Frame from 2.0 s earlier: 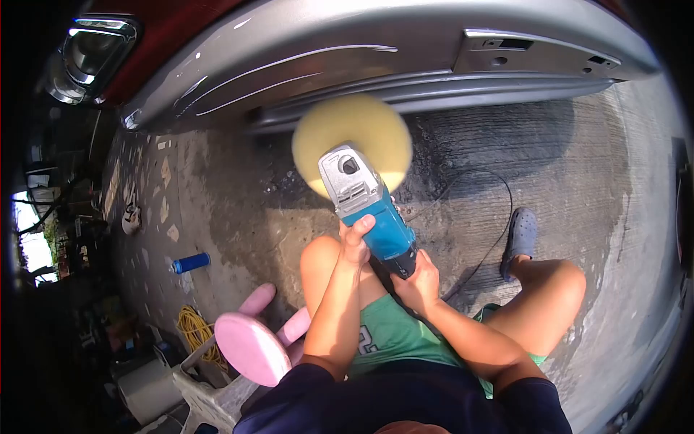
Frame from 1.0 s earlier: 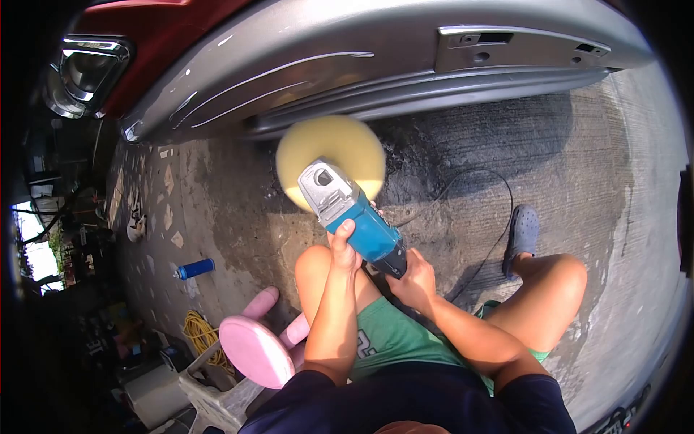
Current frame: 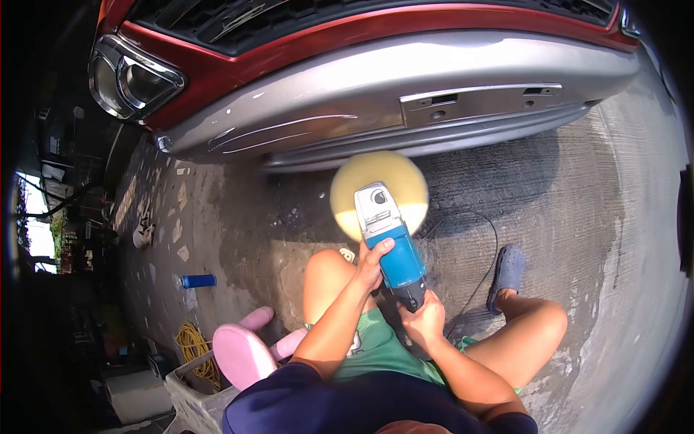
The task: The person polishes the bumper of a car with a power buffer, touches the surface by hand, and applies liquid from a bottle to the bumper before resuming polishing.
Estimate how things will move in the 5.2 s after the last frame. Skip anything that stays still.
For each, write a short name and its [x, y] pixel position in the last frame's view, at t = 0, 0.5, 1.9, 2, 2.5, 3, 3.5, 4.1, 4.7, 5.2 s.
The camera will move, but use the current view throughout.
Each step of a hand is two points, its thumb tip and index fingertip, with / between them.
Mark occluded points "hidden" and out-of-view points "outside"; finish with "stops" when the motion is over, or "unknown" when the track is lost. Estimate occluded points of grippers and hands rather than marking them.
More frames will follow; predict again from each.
teal power buffer with yellow pad: [383, 224] [337, 223] [347, 223] [374, 219] [412, 208] [427, 200] [361, 213] [402, 226] [379, 228] [329, 222]
left hand: [392, 241]/[397, 228] [339, 236]/[348, 225] [346, 234]/[351, 219] [375, 232]/[379, 218] [422, 220]/[424, 210] [430, 206]/[438, 207] [341, 213]/[368, 208] [373, 224]/[403, 214] [354, 230]/[383, 215] [298, 227]/[324, 208]
right hand: [401, 303]/[414, 298] [373, 296]/[390, 287] [383, 299]/[398, 289] [401, 303]/[415, 292] [443, 300]/[465, 295] [461, 297]/[481, 293] [404, 289]/[424, 275] [463, 284]/[471, 265] [447, 275]/[453, 258] [399, 267]/[402, 248]

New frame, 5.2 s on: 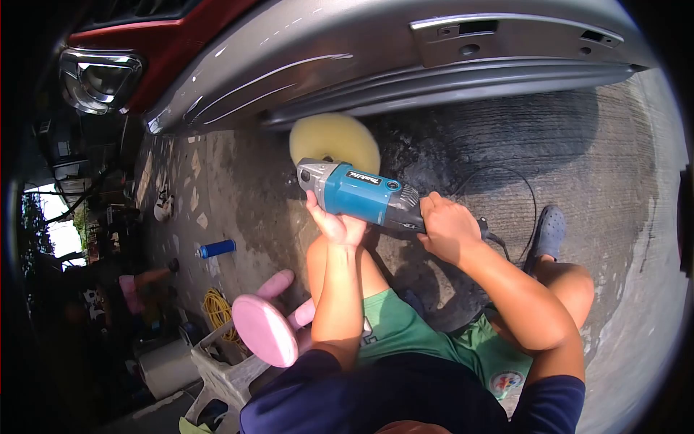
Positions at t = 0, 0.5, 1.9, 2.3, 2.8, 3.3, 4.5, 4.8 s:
teal power buffer with yellow pad: [340, 184] [336, 185] [303, 186] [300, 186] [297, 187] [299, 186] [310, 195] [314, 194]
left hand: [305, 193]/[335, 167] [299, 191]/[331, 166] [265, 203]/[287, 167] [263, 203]/[285, 169] [263, 208]/[283, 168] [266, 198]/[286, 166] [273, 209]/[300, 170] [271, 211]/[309, 167]
right hand: [423, 235]/[428, 214] [417, 235]/[424, 215] [390, 219]/[392, 198] [395, 214]/[393, 192] [395, 210]/[392, 190] [389, 207]/[389, 189] [403, 240]/[407, 212] [395, 253]/[413, 229]

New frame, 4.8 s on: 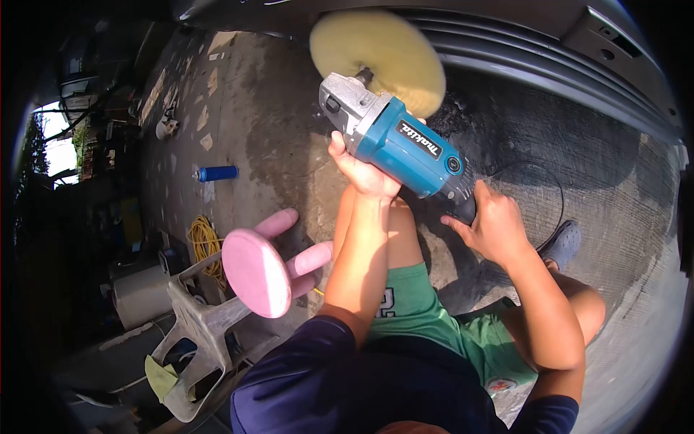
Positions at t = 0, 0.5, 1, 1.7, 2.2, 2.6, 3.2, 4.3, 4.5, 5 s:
teal power buffer with yellow pad: [383, 128] [368, 120] [366, 119] [364, 125] [358, 122] [323, 118] [285, 112] [299, 106] [324, 108] [302, 107]
left hand: [325, 133]/[384, 96] [311, 130]/[368, 87] [316, 124]/[360, 92] [319, 121]/[353, 99] [313, 119]/[344, 95] [286, 111]/[320, 97] [248, 121]/[282, 94] [278, 106]/[313, 91] [307, 106]/[348, 96] [289, 104]/[318, 95]
right hand: [450, 221]/[477, 201] [452, 205]/[472, 188] [447, 194]/[466, 179] [436, 205]/[452, 188] [433, 197]/[450, 182] [394, 195]/[411, 179] [353, 163]/[370, 144] [348, 152]/[365, 133] [377, 162]/[393, 142] [357, 150]/[373, 131]

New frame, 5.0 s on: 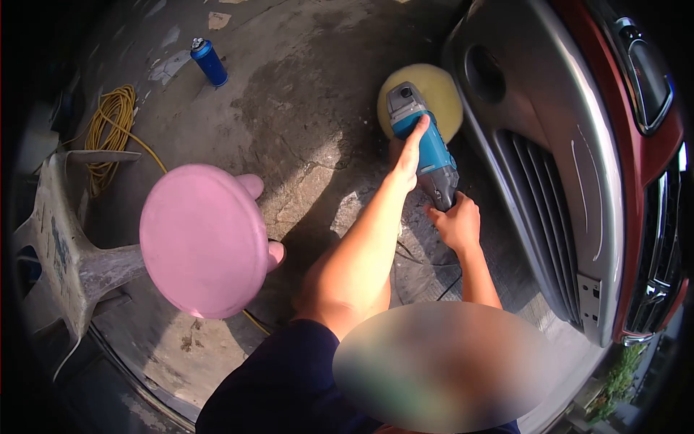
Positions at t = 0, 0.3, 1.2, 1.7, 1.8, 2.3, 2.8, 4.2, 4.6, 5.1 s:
teal power buffer with yellow pad: [416, 125] [413, 88] [450, 109] [431, 69] [434, 69] [484, 200] [502, 205] [528, 279] [521, 273] [527, 273]
left hand: [427, 119]/[425, 127] [428, 101]/[415, 92] [461, 116]/[443, 104] [426, 66]/[438, 71] [428, 66]/[442, 76] [496, 209]/[488, 189] [504, 238]/[514, 203] [530, 330]/[543, 290] [523, 326]/[538, 284] [532, 330]/[546, 284]
right hand: [429, 208]/[448, 205] [420, 173]/[441, 172] [428, 225]/[458, 236] [418, 177]/[452, 188] [417, 181]/[450, 187] [465, 291]/[485, 288] [474, 300]/[504, 281] [483, 296]/[493, 273] [470, 295]/[480, 276] [476, 292]/[484, 275]

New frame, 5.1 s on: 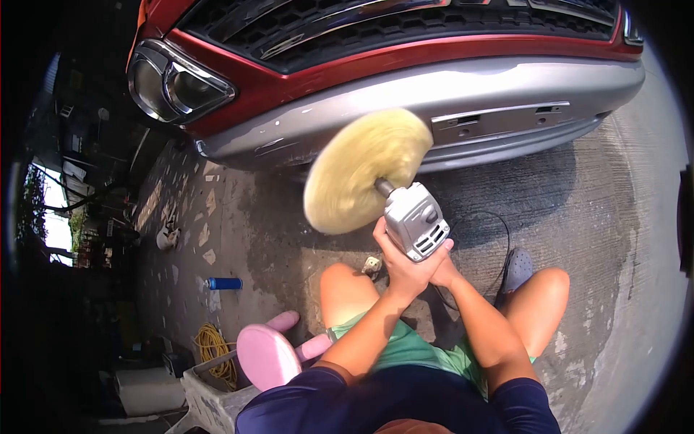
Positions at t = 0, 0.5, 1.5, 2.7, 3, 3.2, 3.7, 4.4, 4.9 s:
teal power buffer with yellow pad: [406, 210] [277, 225] [288, 239] [348, 232] [413, 228] [387, 228] [287, 234] [417, 223] [302, 227]
left hand: [449, 244]/[391, 212] [266, 248]/[278, 208] [273, 256]/[285, 227] [364, 266]/[344, 226] [422, 273]/[393, 226] [390, 270]/[366, 223] [266, 252]/[288, 218] [420, 264]/[405, 216] [297, 247]/[303, 216]
right hand: [408, 260]/[407, 240] [334, 264]/[353, 245] [323, 315]/[343, 299] [366, 330]/[382, 314] [393, 318]/[402, 312] [389, 308]/[397, 299] [349, 273]/[360, 262] [426, 277]/[431, 270] [364, 249]/[363, 238]

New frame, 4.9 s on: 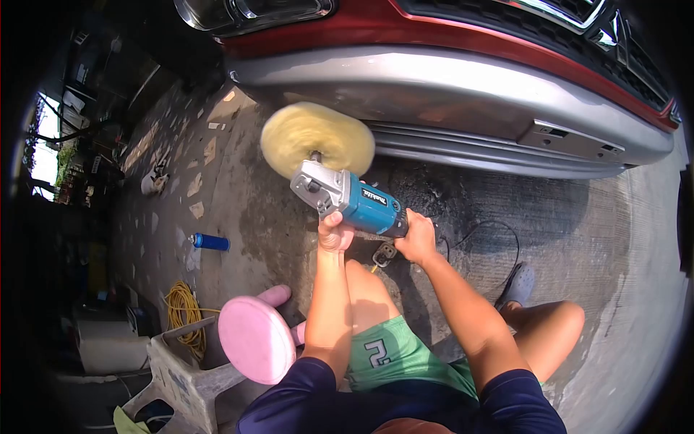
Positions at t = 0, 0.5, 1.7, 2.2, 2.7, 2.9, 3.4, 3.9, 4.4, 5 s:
teal power buffer with yellow pad: [338, 193] [397, 205] [458, 205] [467, 205] [469, 201] [467, 203] [446, 200] [379, 194] [363, 190] [427, 187]
left hand: [338, 215]/[345, 180] [399, 234]/[406, 198] [494, 244]/[472, 202] [510, 241]/[478, 197] [522, 241]/[486, 193] [518, 240]/[483, 194] [489, 243]/[465, 196] [417, 229]/[395, 189] [385, 226]/[374, 182] [436, 239]/[423, 176]
right hand: [398, 233]/[399, 220] [438, 248]/[442, 239] [453, 247]/[456, 231] [459, 238]/[460, 219] [457, 234]/[453, 219] [458, 235]/[455, 219] [447, 241]/[451, 220] [412, 233]/[414, 218] [410, 236]/[413, 222] [417, 265]/[441, 220]

